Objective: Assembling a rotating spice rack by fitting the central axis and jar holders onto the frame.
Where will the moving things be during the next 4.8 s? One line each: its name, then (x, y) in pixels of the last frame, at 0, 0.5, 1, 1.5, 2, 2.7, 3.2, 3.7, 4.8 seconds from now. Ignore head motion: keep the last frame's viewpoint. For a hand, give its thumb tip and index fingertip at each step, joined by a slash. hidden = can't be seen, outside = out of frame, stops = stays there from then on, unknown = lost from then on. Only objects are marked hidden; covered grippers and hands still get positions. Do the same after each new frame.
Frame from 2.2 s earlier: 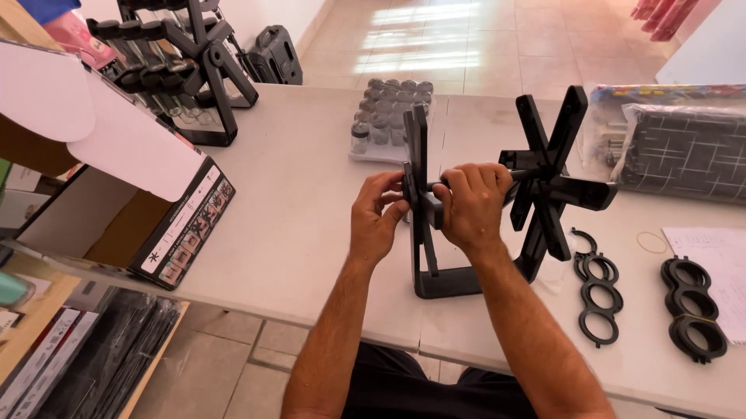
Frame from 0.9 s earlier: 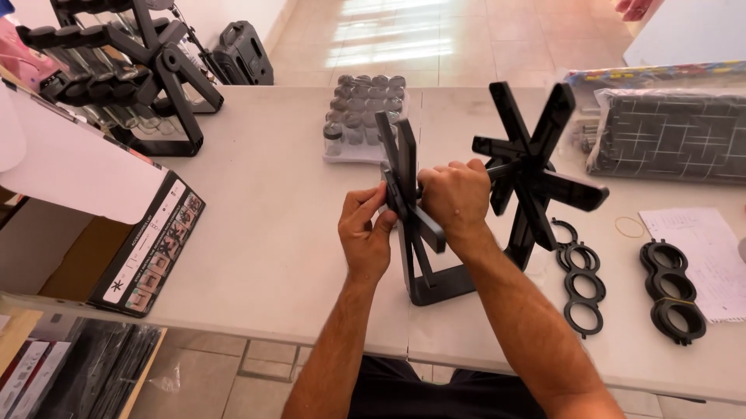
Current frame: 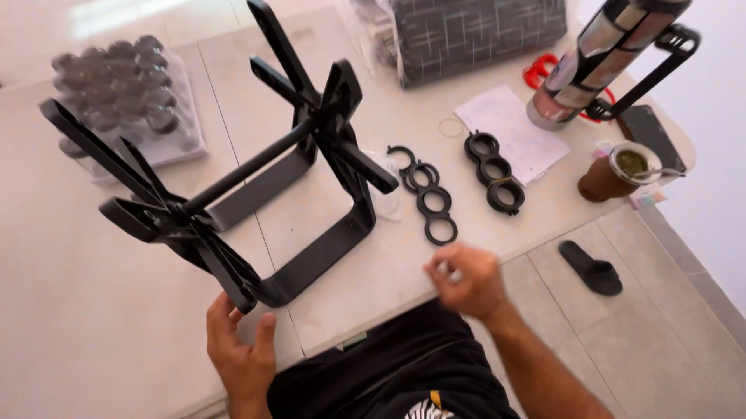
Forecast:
black rotating spice rack frame: (251, 180) (251, 181) (246, 195) (241, 203) stops
black three-ring jar holder: (434, 203) (433, 203) (446, 204) (380, 337) (303, 354) (266, 293) (258, 290) (259, 292) (269, 285)
left hand: (266, 313)/(233, 290) (281, 301)/(245, 279) (238, 303)/(230, 297) (302, 401)/(283, 357) (300, 385)/(265, 342) (267, 315)/(231, 282) (259, 311)/(223, 278) (260, 315)/(224, 282) (277, 306)/(241, 271)
right hand: (421, 264)/(432, 262) (424, 236)/(454, 214) (455, 231)/(467, 213) (440, 350)/(426, 316) (393, 353)/(377, 290) (351, 245)/(355, 215) (344, 252)/(346, 219) (346, 251)/(349, 221) (352, 248)/(353, 217)

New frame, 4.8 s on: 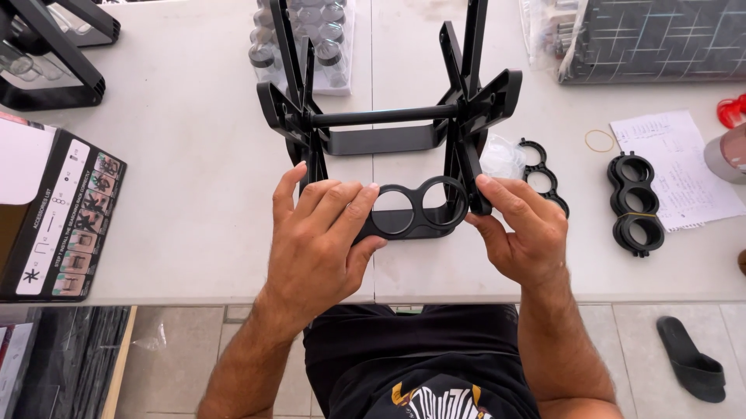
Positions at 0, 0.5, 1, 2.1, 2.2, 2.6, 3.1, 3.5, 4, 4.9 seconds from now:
black rotating spice rack frame: (385, 134) (384, 136) (379, 131) (393, 120) (398, 118) (408, 114) (404, 122) stops
black three-ring jar holder: (393, 209) (392, 209) (383, 206) (413, 191) (416, 190) (417, 187) (410, 191) stops
left hand: (391, 232)/(374, 189) (391, 230)/(376, 188) (338, 252)/(316, 190) (359, 230)/(342, 194) (362, 229)/(345, 190) (367, 247)/(340, 172) (370, 240)/(341, 209) (438, 263)/(419, 189) (371, 277)/(328, 185) (355, 227)/(350, 203)
right hand: (470, 209)/(484, 180) (470, 209)/(483, 179) (397, 275)/(416, 222) (398, 213)/(379, 184) (399, 212)/(381, 183) (391, 210)/(381, 183) (462, 219)/(470, 199) (505, 235)/(522, 185) (478, 239)/(519, 190) (537, 218)/(557, 194)

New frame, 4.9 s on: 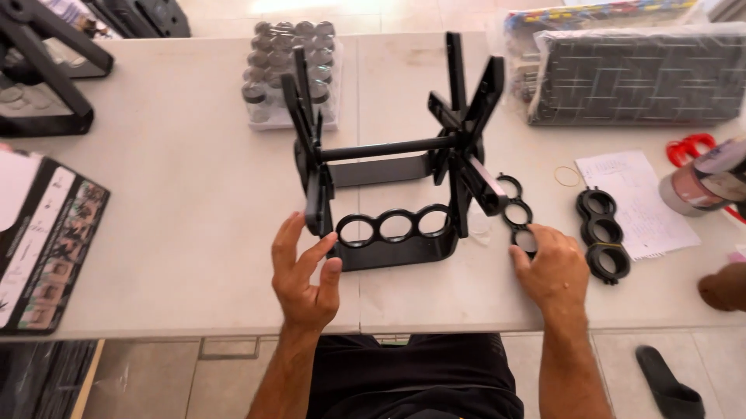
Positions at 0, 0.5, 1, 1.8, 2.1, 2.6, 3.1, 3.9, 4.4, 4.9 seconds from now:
black three-ring jar holder: (518, 214) (631, 212) (432, 278) (400, 233) (404, 227) (413, 227) (403, 229) (406, 220) stops
left hand: (338, 259)/(334, 236) (325, 279)/(324, 266) (408, 297)/(411, 271) (391, 253)/(385, 226) (389, 244)/(394, 213) (408, 273)/(378, 201) (352, 268)/(325, 231) (346, 258)/(318, 233) (348, 258)/(322, 233) (362, 284)/(313, 203)
right hand: (512, 251)/(529, 228) (648, 246)/(648, 226) (514, 274)/(511, 231) (496, 235)/(499, 195) (489, 236)/(498, 196) (481, 253)/(524, 216) (355, 264)/(366, 206) (374, 242)/(378, 204) (380, 240)/(382, 201) (381, 243)/(379, 201)

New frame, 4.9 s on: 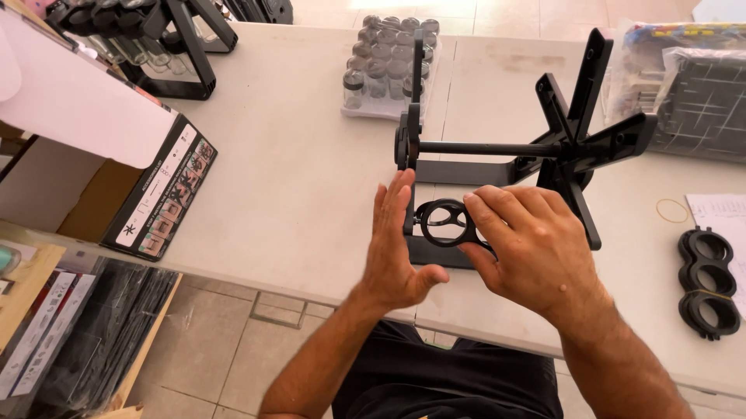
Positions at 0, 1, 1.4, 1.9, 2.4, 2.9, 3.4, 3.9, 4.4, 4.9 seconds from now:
black three-ring jar holder: (492, 225) (472, 221) stops
stack of black jar holders: (709, 282) (709, 282) (714, 283) (724, 288) (569, 353) (504, 314) (500, 303) (515, 359) (517, 334) (605, 292)
yellow rubber band: (710, 293) (710, 293) (710, 293) (732, 304) (565, 352) (500, 316) (502, 304) (591, 301) (703, 276) (703, 276)
left hand: (443, 275)/(408, 190) (421, 276)/(423, 232) (423, 272)/(418, 240) (439, 315)/(437, 301) (535, 395)/(556, 374) (507, 362)/(496, 307) (499, 351)/(492, 301) (491, 385)/(506, 354) (501, 369)/(505, 340) (596, 321)/(576, 273)
right hand: (461, 241)/(469, 199) (495, 306)/(492, 298) (683, 316)/(734, 306) (723, 321)/(744, 307) (581, 362)/(581, 326) (514, 315)/(517, 311) (521, 311)/(523, 318) (601, 298)/(602, 305) (610, 309)/(633, 301) (614, 280)/(610, 279)

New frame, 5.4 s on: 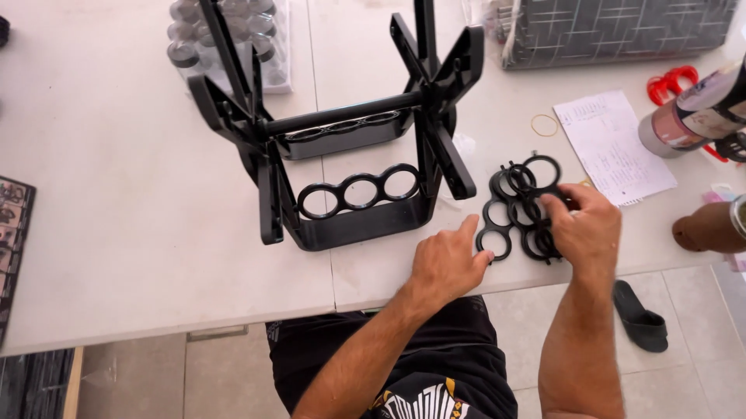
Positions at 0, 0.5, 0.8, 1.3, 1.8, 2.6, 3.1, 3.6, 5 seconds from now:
black rotating spice rack frame: (344, 126) (344, 126) (344, 126) (341, 128) (338, 129) (334, 130) (315, 142) (320, 141) (331, 136)
black three-ring jar holder: hidden (452, 305) (327, 267) (349, 220) (358, 213) (369, 206) (338, 222) (336, 216) (359, 207)
left hand: (489, 255)/(476, 221) (438, 338)/(431, 285) (323, 304)/(298, 253) (348, 244)/(319, 204) (355, 237)/(333, 197) (345, 202)/(359, 212) (253, 204)/(267, 168) (282, 252)/(267, 224) (313, 274)/(273, 196)
right hand: (544, 196)/(556, 187) (456, 306)/(454, 275) (487, 224)/(504, 197) (450, 203)/(467, 167) (450, 199)/(458, 174) (453, 197)/(458, 181) (407, 267)/(431, 238) (323, 207)/(302, 198) (336, 232)/(306, 193)

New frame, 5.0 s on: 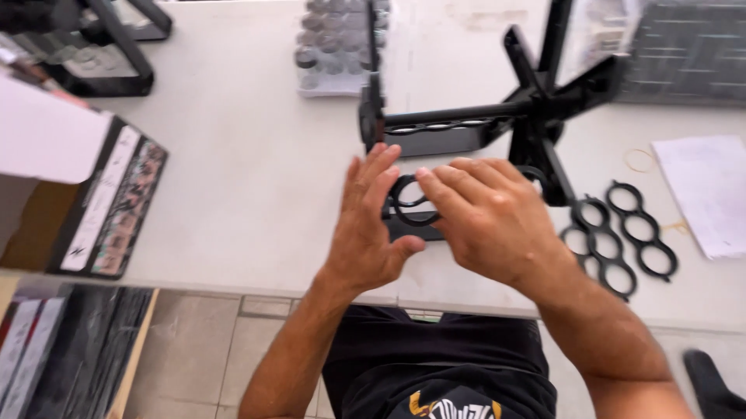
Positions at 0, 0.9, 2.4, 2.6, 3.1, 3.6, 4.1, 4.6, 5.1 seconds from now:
black rotating spice rack frame: (460, 126) (456, 129) (473, 121) (474, 118) (466, 117) (462, 118) (462, 118) (458, 119) (464, 122)
black three-ring jar holder: (605, 244) (621, 246) (502, 195) (509, 189) (495, 184) (492, 187) (494, 190) (502, 183) (476, 193)
left hand: (418, 246)/(396, 172) (404, 278)/(396, 239) (469, 244)/(455, 196) (478, 227)/(464, 182) (462, 221)/(467, 174) (476, 228)/(468, 150) (504, 218)/(453, 196) (512, 210)/(459, 213) (430, 244)/(426, 171)
right hand: (434, 218)/(419, 176) (604, 272)/(632, 250) (603, 197)/(623, 176) (573, 192)/(600, 156) (558, 184)/(591, 156) (564, 180)/(593, 156) (567, 179)/(594, 156) (568, 174)/(593, 156) (496, 240)/(525, 199)

